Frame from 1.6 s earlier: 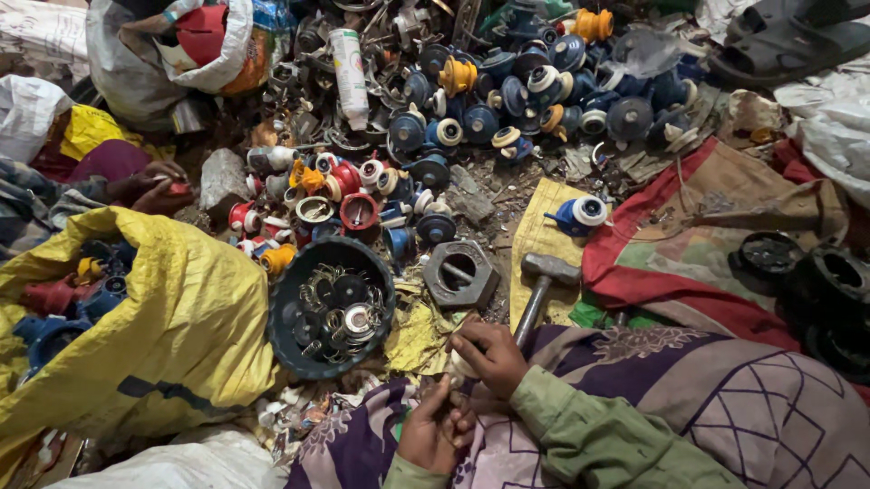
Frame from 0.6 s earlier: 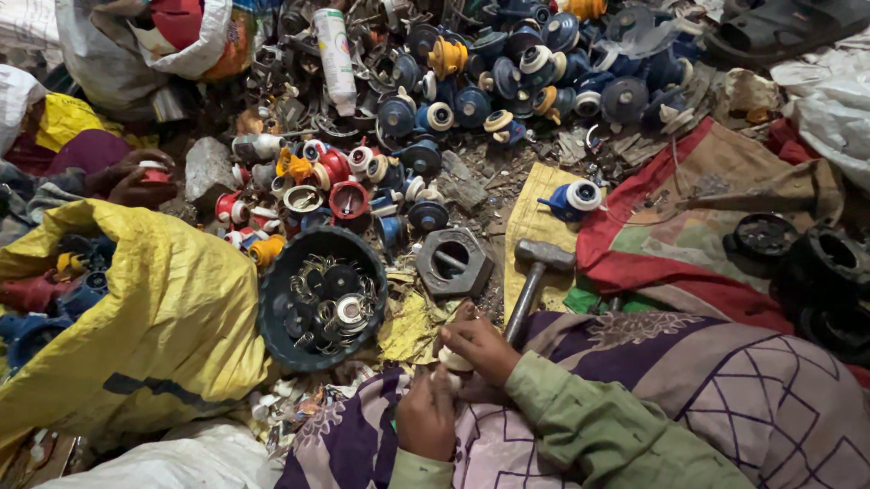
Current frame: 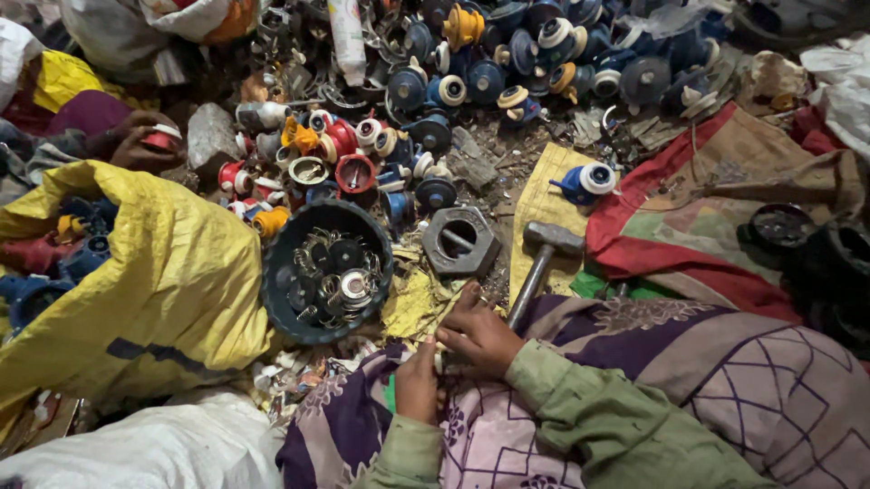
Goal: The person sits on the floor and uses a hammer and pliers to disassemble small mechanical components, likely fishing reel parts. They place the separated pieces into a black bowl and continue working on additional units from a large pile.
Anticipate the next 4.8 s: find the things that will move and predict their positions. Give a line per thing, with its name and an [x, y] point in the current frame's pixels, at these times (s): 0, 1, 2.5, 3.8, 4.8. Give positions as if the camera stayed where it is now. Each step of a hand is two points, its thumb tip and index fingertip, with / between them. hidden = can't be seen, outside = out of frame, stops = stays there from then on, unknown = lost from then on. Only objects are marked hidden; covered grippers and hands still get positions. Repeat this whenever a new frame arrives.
blue and white valve component: hidden [460, 345] [459, 340] [460, 342] [448, 364]
left hand: [425, 345]/[440, 360] [429, 352]/[430, 353] [429, 359]/[429, 365] [433, 372]/[435, 362] [425, 371]/[436, 384]
right hand: [445, 336]/[449, 339] [461, 313]/[469, 338] [461, 313]/[458, 332] [468, 313]/[450, 335] [453, 361]/[436, 347]

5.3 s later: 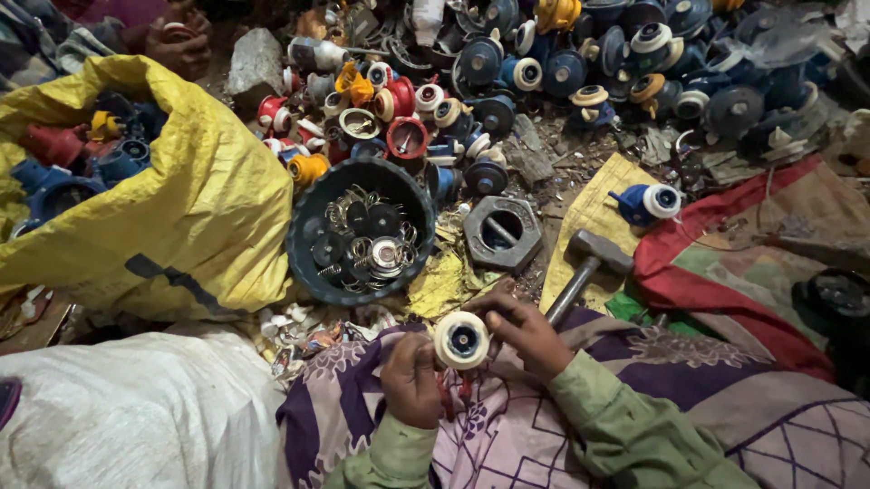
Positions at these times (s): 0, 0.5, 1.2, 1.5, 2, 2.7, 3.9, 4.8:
blue and white valve component: [461, 340] [462, 339] [453, 332] [463, 337] [464, 328] [459, 319] [505, 355] [488, 385]
slim metal pliers: hidden hidden hidden hidden hidden [444, 344] [433, 376] hidden
left hand: [426, 345]/[431, 345] [426, 337]/[436, 346] [419, 336]/[427, 347] [424, 339]/[442, 346] [439, 337]/[445, 339] [427, 325]/[442, 347] [458, 358]/[452, 353] [462, 380]/[451, 391]
right hand: [490, 318]/[470, 307] [477, 346]/[465, 321] [478, 361]/[464, 310] [479, 357]/[460, 318] [479, 327]/[470, 320] [500, 292]/[487, 310] [530, 328]/[477, 341] [490, 355]/[458, 353]

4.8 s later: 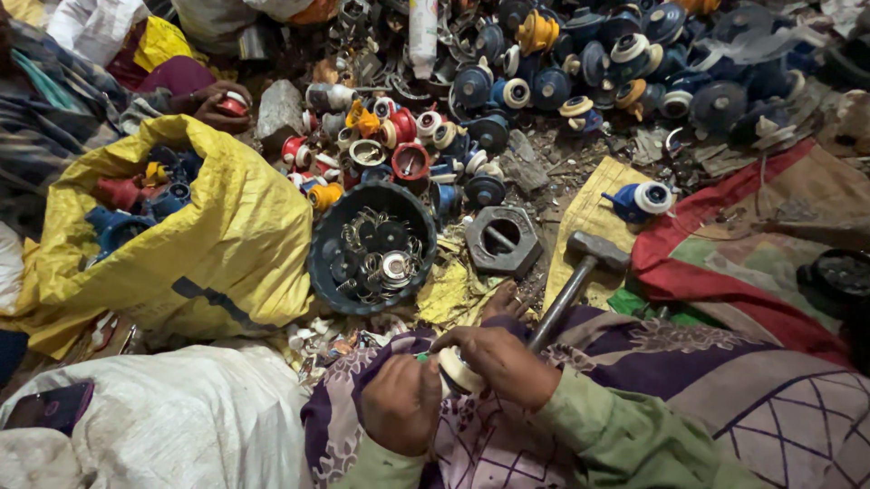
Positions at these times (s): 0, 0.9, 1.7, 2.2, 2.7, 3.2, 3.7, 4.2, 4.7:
blue and white valve component: [461, 368] [453, 369] [455, 373] [466, 371] [465, 383] [463, 390] [459, 396] [426, 358] [454, 327]
left hand: [434, 362]/[426, 374] [433, 354]/[452, 375] [445, 365]/[436, 373] [461, 387]/[441, 353] [457, 386]/[434, 376] [440, 379]/[429, 378] [428, 388]/[424, 380] [408, 357]/[433, 379] [448, 361]/[430, 352]
right hand: [460, 340]/[439, 345] [451, 362]/[456, 344] [454, 349]/[455, 352] [456, 350]/[447, 354] [458, 334]/[448, 371] [453, 345]/[446, 391] [449, 340]/[442, 383] [459, 335]/[451, 331] [456, 326]/[454, 318]

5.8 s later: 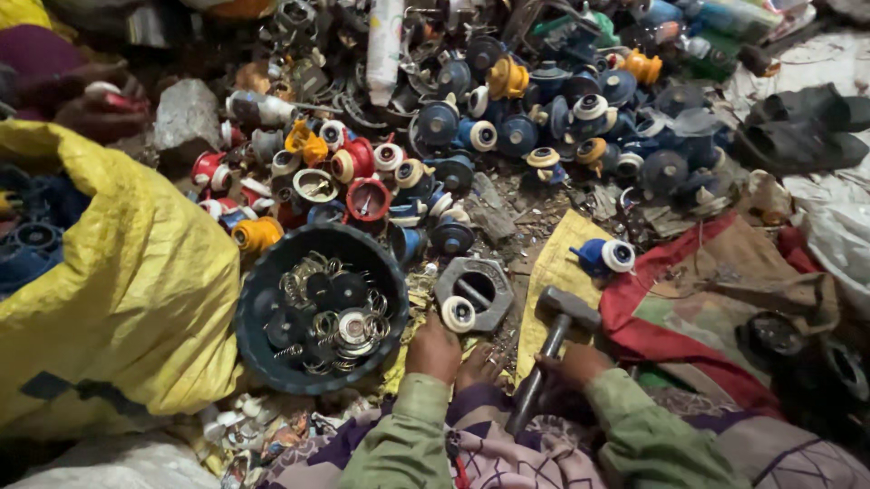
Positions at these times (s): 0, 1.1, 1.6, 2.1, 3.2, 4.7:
steel hammer: [557, 330] [484, 319] [528, 300] [543, 284] [489, 309] [489, 301]
right hand: [534, 357]/[565, 364] [503, 363]/[503, 309] [516, 354]/[525, 329] [541, 349]/[548, 314] [499, 346]/[504, 307] [498, 336]/[499, 314]

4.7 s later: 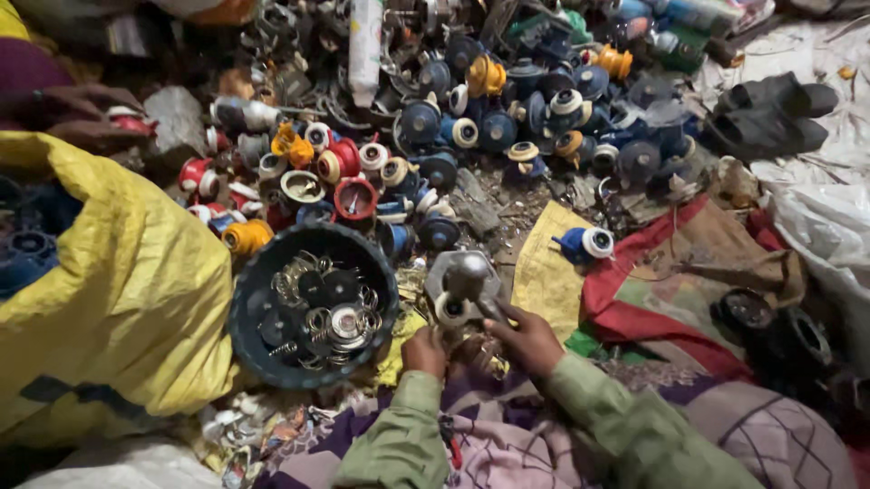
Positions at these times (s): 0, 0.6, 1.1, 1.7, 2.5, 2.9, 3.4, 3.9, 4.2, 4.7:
blue and white valve component: [454, 308] [457, 365] [498, 427] [514, 405] [525, 410] [527, 408] [526, 407] [524, 407] [516, 406] [515, 401]
steel hammer: [481, 295] [581, 340] [607, 360] stops
left hand: [442, 334]/[436, 337] [443, 412]/[450, 420] [492, 482]/[485, 465] [512, 448]/[520, 450] [503, 444]/[520, 465] [517, 447]/[535, 454] [536, 444]/[529, 461] [534, 441]/[539, 471] [531, 439]/[522, 464] [528, 448]/[520, 453]
right hand: [491, 329]/[492, 308] [509, 356]/[526, 344] [501, 379]/[473, 405] [545, 351]/[490, 377] [538, 351]/[506, 387] [537, 349]/[506, 391] [540, 344]/[507, 388] [531, 344]/[506, 389] [523, 347]/[499, 390] [522, 347]/[506, 384]

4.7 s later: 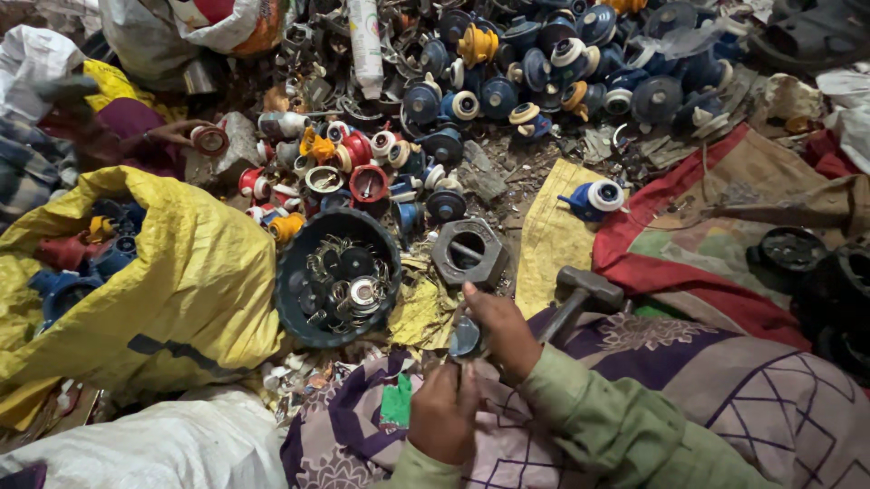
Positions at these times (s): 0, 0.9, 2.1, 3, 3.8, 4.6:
blue and white valve component: [466, 337] [472, 354] [470, 348] [458, 346] [458, 351] [484, 321]
slim metal pliers: hidden [476, 393] [467, 390] [429, 370] [450, 399] [460, 403]
left hand: [472, 376]/[471, 382] [471, 387]/[488, 400] [450, 387]/[471, 402] [433, 376]/[457, 380] [473, 387]/[471, 399] [464, 392]/[464, 401]
right hand: [471, 288]/[463, 323] [465, 298]/[448, 340] [481, 297]/[450, 331] [469, 294]/[447, 329] [462, 298]/[445, 333] [491, 276]/[474, 310]

